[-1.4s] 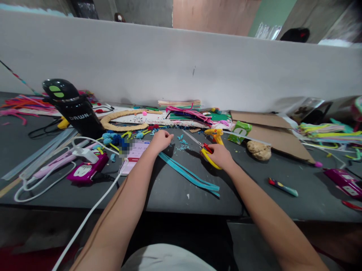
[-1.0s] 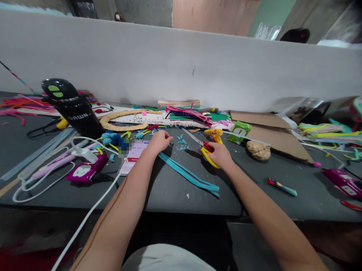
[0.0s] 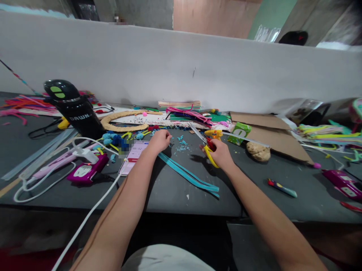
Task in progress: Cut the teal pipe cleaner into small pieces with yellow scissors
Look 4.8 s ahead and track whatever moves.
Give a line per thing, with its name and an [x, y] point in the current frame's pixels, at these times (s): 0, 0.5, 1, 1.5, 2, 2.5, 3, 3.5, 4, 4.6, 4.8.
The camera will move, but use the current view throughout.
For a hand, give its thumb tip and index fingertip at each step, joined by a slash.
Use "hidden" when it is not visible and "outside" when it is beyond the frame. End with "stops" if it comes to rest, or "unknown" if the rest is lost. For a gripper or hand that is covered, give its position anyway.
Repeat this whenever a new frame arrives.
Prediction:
yellow and red scissors: [206, 143] [206, 141] [203, 140] [199, 142] [201, 140] [202, 139] [201, 134] [203, 135] [201, 141] stops
small teal pipe cleaner piece: hidden hidden hidden hidden hidden hidden [175, 132] [181, 131] [172, 126] [170, 124] [169, 124]
left hand: [171, 137]/[170, 139] [174, 138]/[177, 135] [179, 139]/[180, 138] [177, 140]/[179, 138] [178, 140]/[180, 138] [177, 139]/[178, 139] [175, 134]/[176, 134] [182, 130]/[180, 136] [174, 123]/[172, 131] [171, 122]/[170, 127] [169, 122]/[169, 127]
right hand: [203, 149]/[211, 150] [200, 149]/[207, 143] [194, 155]/[204, 137] [187, 164]/[202, 134] [189, 161]/[204, 129] [189, 160]/[206, 128] [196, 149]/[205, 132] [195, 152]/[204, 137] [197, 157]/[198, 146] [198, 152]/[204, 149] [197, 152]/[207, 151]

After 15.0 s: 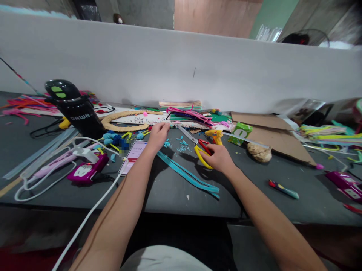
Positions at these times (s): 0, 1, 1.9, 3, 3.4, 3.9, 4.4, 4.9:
yellow and red scissors: [198, 143] [196, 145] [196, 144] [197, 143] [206, 140] [202, 145] stops
left hand: [170, 124]/[166, 133] [171, 125]/[167, 133] [171, 125]/[167, 134] [171, 125]/[166, 134] [172, 125]/[167, 134] [174, 126]/[169, 135] stops
right hand: [198, 152]/[208, 157] [198, 153]/[207, 157] [198, 153]/[208, 157] [199, 152]/[206, 156] [205, 150]/[207, 146] [199, 152]/[206, 152] stops

